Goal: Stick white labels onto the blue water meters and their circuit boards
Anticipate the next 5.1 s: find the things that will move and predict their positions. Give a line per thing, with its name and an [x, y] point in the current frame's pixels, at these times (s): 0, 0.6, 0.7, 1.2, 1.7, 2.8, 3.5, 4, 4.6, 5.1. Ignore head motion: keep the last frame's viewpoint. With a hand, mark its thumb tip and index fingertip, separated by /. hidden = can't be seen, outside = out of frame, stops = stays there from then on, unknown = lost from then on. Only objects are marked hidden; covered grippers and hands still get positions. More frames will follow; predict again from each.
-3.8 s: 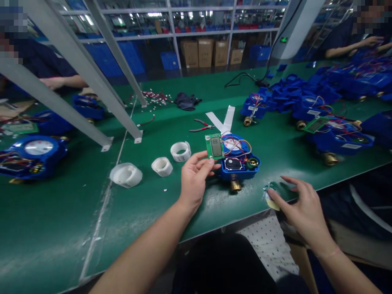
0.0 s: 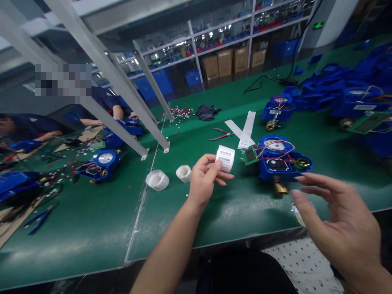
blue water meter: [282, 163] [282, 163] [282, 163] [282, 163] [282, 163] [293, 165] [302, 168] [303, 168] [308, 175] [285, 168]
roll of white barcode labels: [225, 159] [228, 163] [227, 164] [234, 168] [232, 166] [205, 165] stops
white barcode label: hidden hidden hidden hidden hidden [360, 218] [298, 162] [296, 162] [301, 171] hidden
left hand: [223, 160]/[220, 162] [226, 172]/[234, 178] [226, 171]/[236, 176] [230, 170]/[239, 173] [227, 166]/[235, 174] [274, 179]/[291, 168] [277, 182]/[299, 157] [276, 181]/[297, 156] [279, 188]/[301, 167] [259, 186]/[278, 182]
right hand: [292, 194]/[305, 176] [238, 180]/[232, 170] [238, 183]/[230, 172] [246, 183]/[235, 177] [242, 185]/[232, 180] [376, 225]/[361, 216] [310, 160]/[308, 162] [310, 160]/[308, 161] [316, 169]/[329, 160] [346, 175]/[345, 175]

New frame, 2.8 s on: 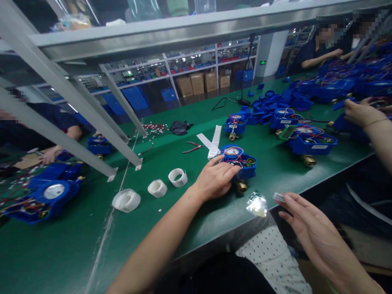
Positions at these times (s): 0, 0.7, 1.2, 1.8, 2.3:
white barcode label: [279, 198] [238, 164] [237, 163] [242, 170] hidden
left hand: [230, 179]/[240, 168] [227, 180]/[237, 160] [227, 180]/[236, 159] [229, 185]/[239, 167] [221, 188]/[232, 181]
right hand: [285, 200]/[281, 196] [242, 161]/[245, 162] [243, 161]/[245, 162] [249, 167]/[257, 160] [277, 169]/[278, 169]

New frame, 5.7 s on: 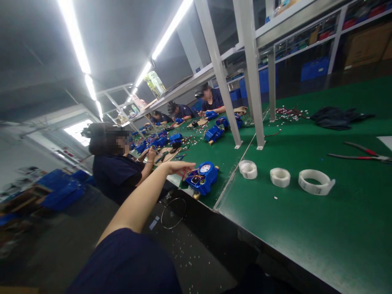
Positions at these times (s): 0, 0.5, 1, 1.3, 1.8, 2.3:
blue water meter: [203, 179] [203, 180] [277, 219] outside outside outside
left hand: [198, 165]/[195, 169] [200, 179]/[202, 179] [272, 203]/[266, 197] outside outside outside

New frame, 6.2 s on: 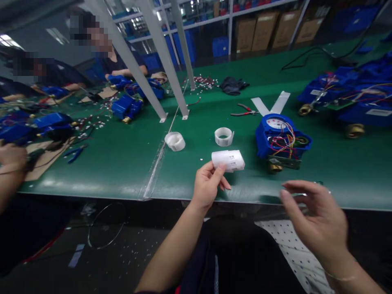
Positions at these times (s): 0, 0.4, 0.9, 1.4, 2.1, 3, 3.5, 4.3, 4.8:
green circuit board: [285, 163] [285, 163] [285, 163] [285, 163] [285, 163] [285, 163] [285, 163] [285, 163] [278, 158]
small roll of white barcode labels: [227, 161] [242, 177] [243, 184] [243, 187] [250, 189] [249, 189] [224, 161] [203, 139] [203, 142]
white barcode label: hidden hidden hidden hidden hidden [262, 192] [272, 186] [334, 142] [339, 117]
left hand: [225, 163]/[228, 165] [241, 180]/[243, 183] [242, 184]/[244, 185] [239, 183]/[243, 187] [254, 200]/[254, 195] [253, 202]/[256, 194] [224, 178]/[228, 170] [212, 141]/[205, 142] [253, 159]/[267, 147]
right hand: [273, 194]/[278, 183] [258, 192]/[258, 184] [259, 198]/[257, 199] [253, 199]/[254, 194] [267, 194]/[268, 185] [262, 200]/[264, 189] [281, 189]/[274, 186] [296, 170]/[335, 149] [302, 155]/[341, 129]

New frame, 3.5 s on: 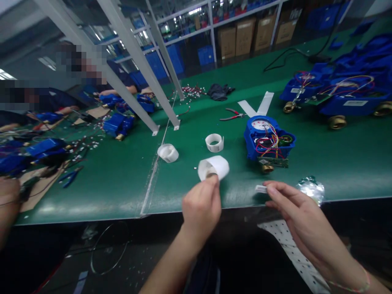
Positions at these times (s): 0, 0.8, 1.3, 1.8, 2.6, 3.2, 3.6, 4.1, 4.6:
blue water meter: [268, 140] [268, 140] [265, 139] [265, 141] [272, 143] [268, 145] [269, 144] [272, 147] [273, 165]
small roll of white barcode labels: [213, 169] [193, 149] stops
white barcode label: [262, 189] [311, 139] [309, 116] [327, 119] [314, 125] [274, 137] [275, 136] [276, 139] [277, 180]
left hand: [215, 186]/[218, 177] [202, 150]/[195, 151] [242, 162]/[253, 149] [247, 159]/[259, 144] [250, 158]/[260, 131] [249, 160]/[259, 134] [250, 160]/[259, 134] [249, 162]/[259, 137] [249, 187]/[260, 177]
right hand: [269, 190]/[264, 188] [282, 170]/[313, 146] [284, 155]/[314, 126] [290, 150]/[328, 129] [341, 115]/[329, 120] [286, 133]/[285, 136] [289, 130]/[287, 134] [278, 137]/[290, 135] [294, 176]/[314, 164]

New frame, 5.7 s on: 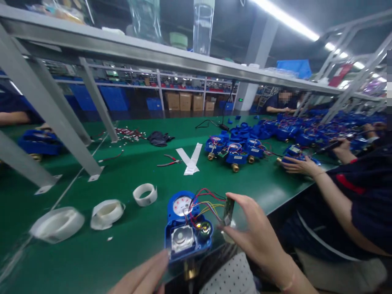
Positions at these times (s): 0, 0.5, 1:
right hand: [222, 226]/[226, 197] outside/[163, 289] outside/[168, 260]

